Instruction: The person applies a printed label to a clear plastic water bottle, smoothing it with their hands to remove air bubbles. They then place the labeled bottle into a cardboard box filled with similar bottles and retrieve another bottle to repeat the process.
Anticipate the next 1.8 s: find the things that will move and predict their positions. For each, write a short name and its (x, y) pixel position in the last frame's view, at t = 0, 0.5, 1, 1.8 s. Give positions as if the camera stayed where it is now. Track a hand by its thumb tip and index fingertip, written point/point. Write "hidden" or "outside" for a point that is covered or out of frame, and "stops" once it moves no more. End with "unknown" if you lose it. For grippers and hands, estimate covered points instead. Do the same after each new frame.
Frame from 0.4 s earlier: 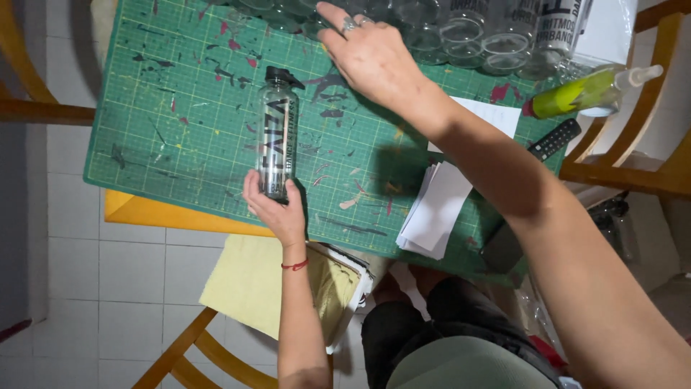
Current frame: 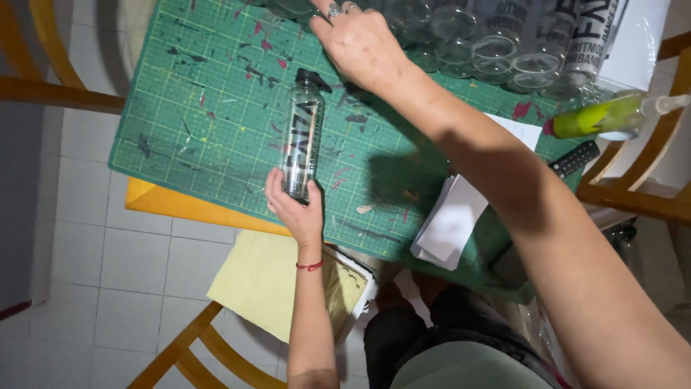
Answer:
clear labeled bottle with black cap: (303, 137) (301, 137) (304, 141) outside
left hand: (308, 181)/(280, 173) (310, 182)/(282, 172) (315, 180)/(283, 172) outside
right hand: (339, 33)/(330, 30) (296, 17)/(278, 9) (249, 26)/(252, 17) (505, 285)/(494, 272)

